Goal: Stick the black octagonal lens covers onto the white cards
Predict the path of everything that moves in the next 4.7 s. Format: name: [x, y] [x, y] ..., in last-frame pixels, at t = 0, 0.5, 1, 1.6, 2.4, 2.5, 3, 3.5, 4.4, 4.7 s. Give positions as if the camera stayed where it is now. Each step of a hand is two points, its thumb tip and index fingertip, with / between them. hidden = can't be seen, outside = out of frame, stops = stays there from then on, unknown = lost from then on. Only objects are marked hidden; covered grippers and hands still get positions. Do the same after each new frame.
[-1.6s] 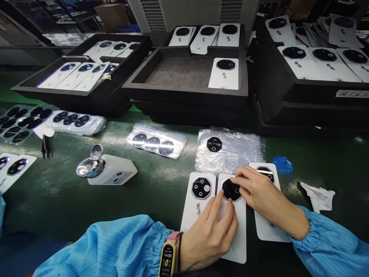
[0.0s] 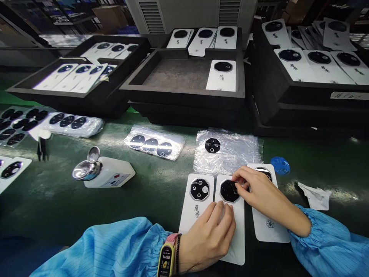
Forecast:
right hand: [238, 182]/[233, 185] [234, 181]/[230, 187] [236, 182]/[234, 189] [233, 182]/[229, 185] [233, 181]/[224, 183] [233, 180]/[224, 183] [233, 180]/[225, 183] [232, 179]/[224, 184] [238, 185]/[229, 192] [243, 187]/[231, 194]

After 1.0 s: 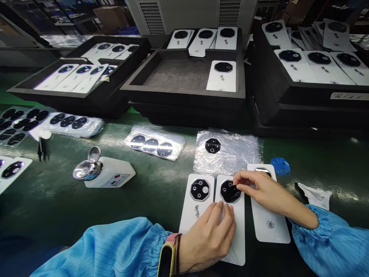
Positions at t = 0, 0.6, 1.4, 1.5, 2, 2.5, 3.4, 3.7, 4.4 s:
right hand: [236, 183]/[234, 190] [233, 182]/[230, 185] [233, 181]/[224, 184] [233, 180]/[224, 183] [233, 180]/[225, 183] [232, 179]/[225, 185] [238, 185]/[229, 192] [243, 188]/[231, 195] [255, 193]/[236, 190]

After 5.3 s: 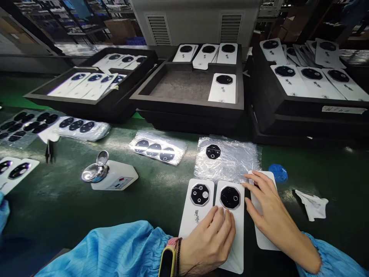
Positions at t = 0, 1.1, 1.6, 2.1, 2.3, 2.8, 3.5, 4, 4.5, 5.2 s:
black octagonal lens cover: [230, 198] [242, 226] [241, 228] [238, 230] [237, 234] [235, 233] [233, 235] [233, 233] [232, 237] [240, 233]
white card with calligraphy: [231, 223] [244, 254] [241, 255] [237, 255] [236, 256] [235, 257] [233, 259] [232, 256] [231, 260] [243, 261]
left hand: [228, 233]/[234, 216] [231, 236]/[226, 248] [229, 243]/[227, 254] [232, 251]/[221, 253] [231, 253]/[218, 257] [232, 259]/[219, 261] [229, 244]/[216, 254] [230, 239]/[211, 247] [229, 263]/[223, 259] [230, 222]/[223, 244]
right hand: [248, 194]/[239, 188] [252, 212]/[255, 207] [248, 215]/[254, 211] [244, 216]/[247, 214] [244, 220]/[242, 215] [240, 217]/[241, 212] [241, 222]/[241, 217] [241, 224]/[240, 224] [234, 221]/[235, 220] [253, 223]/[242, 224]

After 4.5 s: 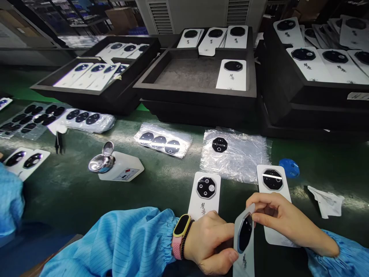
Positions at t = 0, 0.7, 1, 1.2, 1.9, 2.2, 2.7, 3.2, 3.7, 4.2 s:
black octagonal lens cover: [245, 233] [258, 229] [261, 228] [263, 223] [250, 190] [259, 195] [257, 198] stops
black octagonal lens cover: [220, 145] [220, 145] [220, 145] [220, 145] [220, 145] [220, 145] [219, 145] [223, 144] [232, 184] [230, 186]
white card with calligraphy: [244, 257] [256, 259] [258, 254] [258, 247] [249, 211] [259, 216] [260, 223] stops
white card with calligraphy: [203, 209] [203, 209] [203, 209] [203, 209] [215, 212] [225, 215] [227, 214] [218, 226] stops
left hand: [241, 259]/[232, 253] [241, 217]/[232, 237] [245, 217]/[237, 228] [247, 219]/[239, 214] [245, 269]/[254, 237] [258, 274]/[267, 242] [256, 276]/[266, 246] [245, 255]/[257, 243] [226, 178]/[218, 184] [227, 185]/[218, 192]
right hand: [244, 215]/[243, 214] [267, 218]/[253, 219] [259, 220]/[254, 214] [261, 215]/[256, 205] [264, 172]/[252, 165] [255, 162]/[245, 158] [218, 150]/[218, 143] [221, 148]/[220, 134] [242, 187]/[219, 172] [239, 178]/[235, 175]

